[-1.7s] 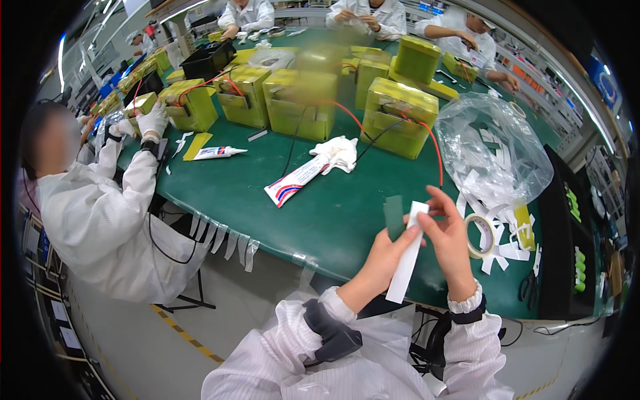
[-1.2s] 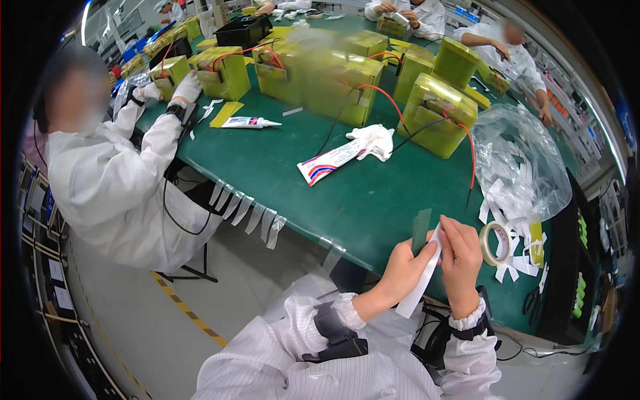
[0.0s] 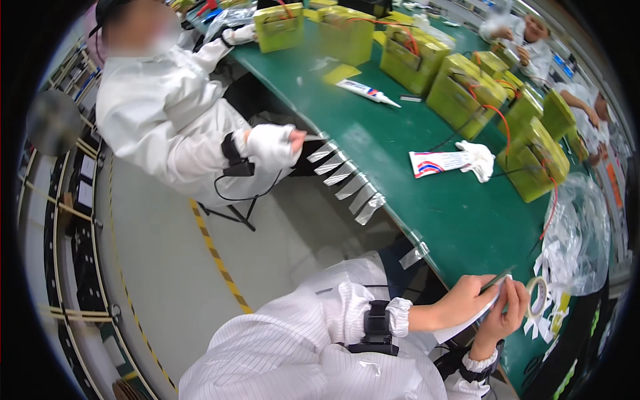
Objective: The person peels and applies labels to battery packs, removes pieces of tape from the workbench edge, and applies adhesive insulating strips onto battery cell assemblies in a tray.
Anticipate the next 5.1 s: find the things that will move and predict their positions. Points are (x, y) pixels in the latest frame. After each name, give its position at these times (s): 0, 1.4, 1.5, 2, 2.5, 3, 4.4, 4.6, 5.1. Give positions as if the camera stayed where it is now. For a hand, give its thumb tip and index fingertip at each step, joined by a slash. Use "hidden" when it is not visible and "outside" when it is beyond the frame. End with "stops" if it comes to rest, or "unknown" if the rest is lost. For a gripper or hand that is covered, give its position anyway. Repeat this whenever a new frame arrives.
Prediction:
green adhesive insulating strip: (472, 315) (450, 260) (456, 266) (513, 307) (545, 356) (555, 384) (560, 376) stops
bunch of green insulating strips: (490, 285) (439, 241) (444, 246) (518, 304) (555, 339) (561, 360) outside stops
white backing paper strip: (472, 315) (452, 299) (463, 316) (558, 346) (544, 326) stops
left hand: (497, 288)/(501, 277) (457, 225)/(469, 234) (459, 223)/(470, 231) (532, 301)/(528, 299) (558, 349)/(556, 346) (562, 374)/(562, 373) outside stops
right hand: (506, 289)/(510, 279) (473, 331)/(480, 329) (496, 339)/(502, 339) (554, 356)/(559, 351) outside/(555, 399) (552, 396)/(550, 397) (561, 381)/(557, 384) stops

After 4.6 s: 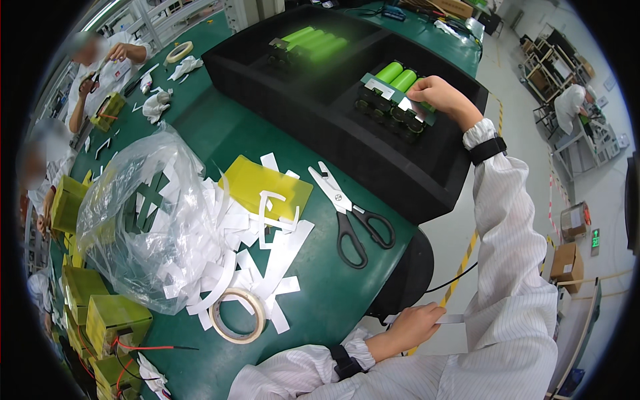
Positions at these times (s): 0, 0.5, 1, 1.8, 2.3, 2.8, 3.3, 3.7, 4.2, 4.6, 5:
green battery cell assembly: (398, 98) (398, 98) (398, 98) (398, 98) (398, 101) (397, 100) (398, 96) (398, 92) (399, 92) (409, 77) (427, 68)
right hand: (409, 94)/(414, 102) (411, 97)/(417, 106) (409, 98)/(416, 103) (431, 124)/(440, 108) (402, 79)/(373, 78) (384, 83)/(372, 81) (397, 85)/(409, 63) (405, 122)/(425, 87) (391, 111)/(390, 70) (418, 68)/(426, 37) (461, 39)/(471, 38)

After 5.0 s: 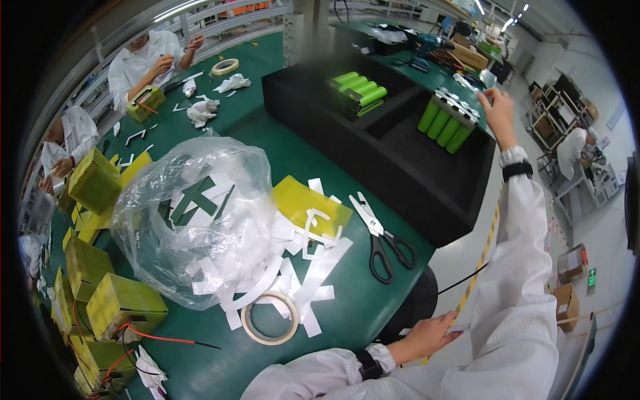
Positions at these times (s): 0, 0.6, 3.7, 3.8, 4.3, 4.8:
green adhesive insulating strip: hidden (412, 260) hidden hidden hidden (269, 219)
bunch of green insulating strips: (432, 331) (399, 262) hidden hidden (248, 195) (232, 249)
white backing paper strip: hidden hidden hidden hidden (378, 209) (338, 299)
left hand: (453, 330)/(450, 321) (417, 242)/(420, 242) (387, 185)/(400, 196) (390, 187)/(402, 207) (250, 176)/(230, 160) (196, 204)/(214, 201)
right hand: (477, 97)/(485, 96) (462, 236)/(457, 220) (405, 169)/(399, 158) (403, 168)/(399, 159) (427, 187)/(419, 182) (379, 248)/(391, 200)

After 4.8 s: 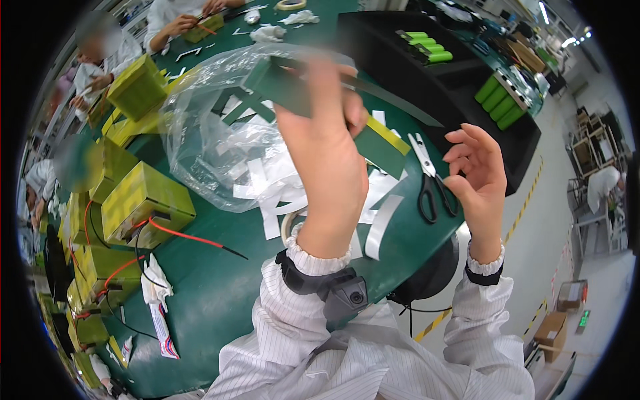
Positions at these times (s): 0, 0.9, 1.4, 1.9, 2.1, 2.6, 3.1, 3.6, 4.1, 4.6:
green adhesive insulating strip: (380, 92) (511, 105) (494, 96) (493, 97) (493, 99) (495, 95) (498, 93) stops
bunch of green insulating strips: (330, 115) (459, 81) hidden hidden hidden hidden hidden hidden hidden hidden
left hand: (314, 59)/(324, 68) (486, 63)/(476, 53) (465, 66)/(463, 66) (472, 73)/(473, 73) (471, 76)/(471, 76) (477, 71)/(475, 68) (479, 68)/(477, 66) (478, 68)/(477, 66) (480, 76)/(484, 69) (474, 74)/(476, 65)
right hand: (443, 171)/(461, 130) (527, 129)/(527, 139) (506, 114)/(507, 120) (509, 114)/(509, 121) (506, 116)/(508, 124) (510, 115)/(513, 117) (515, 113)/(517, 116) (516, 114)/(519, 117) (519, 112)/(527, 112) (520, 114)/(532, 104)

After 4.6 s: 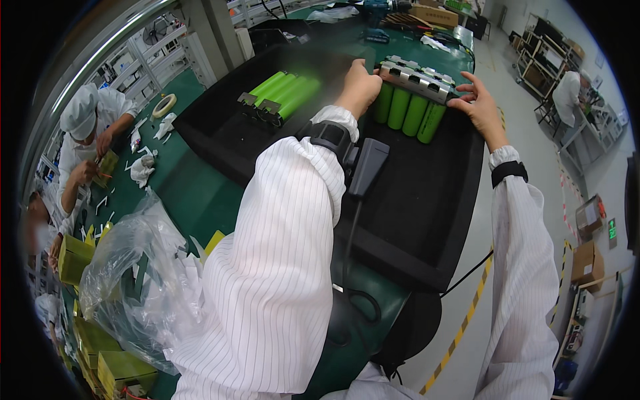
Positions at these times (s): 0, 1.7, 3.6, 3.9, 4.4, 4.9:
green battery cell assembly: (413, 100) (400, 170) (372, 171) stops
green adhesive insulating strip: hidden hidden outside outside outside (142, 394)
bunch of green insulating strips: hidden outside (237, 391) (226, 387) (209, 386) (121, 382)
white backing paper strip: hidden hidden (315, 341) (314, 339) (303, 327) (317, 348)
left hand: (369, 79)/(367, 67) outside (243, 392)/(266, 386) (223, 385)/(249, 381) (194, 379)/(220, 371) (93, 361)/(101, 358)
right hand: (449, 101)/(461, 74) (351, 115)/(335, 73) (278, 375)/(246, 372) (254, 372)/(236, 373) (244, 395)/outside (260, 323)/(257, 306)

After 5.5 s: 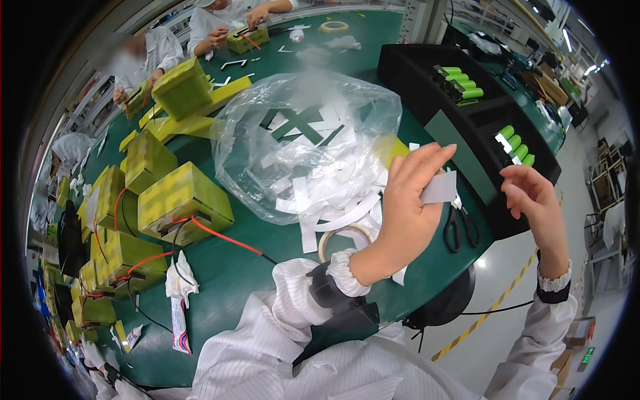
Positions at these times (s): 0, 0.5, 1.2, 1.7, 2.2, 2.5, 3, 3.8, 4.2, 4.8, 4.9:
green adhesive insulating strip: (462, 157) (488, 102) (466, 77) (448, 79) (447, 80) (448, 81) (448, 83) (448, 82) (447, 81) hidden hidden
bunch of green insulating strips: (432, 188) (438, 168) (431, 276) (431, 275) (432, 277) (431, 277) (432, 277) (435, 276) stops
left hand: (442, 181)/(451, 151) (451, 173)/(453, 147) (446, 280)/(462, 263) (447, 281)/(460, 263) (447, 281)/(460, 265) (449, 283)/(458, 268) (450, 284)/(456, 272) (450, 283)/(460, 267) (449, 282)/(454, 272) (457, 279)/(463, 266) (457, 279)/(463, 266)
right hand: (513, 182)/(504, 176) (526, 119)/(528, 122) (479, 87)/(476, 83) (464, 89)/(461, 85) (463, 92)/(460, 88) (464, 92)/(461, 88) (465, 93)/(459, 87) (467, 98)/(468, 89) (482, 55)/(478, 48) (440, 70)/(430, 56) (440, 69)/(429, 55)

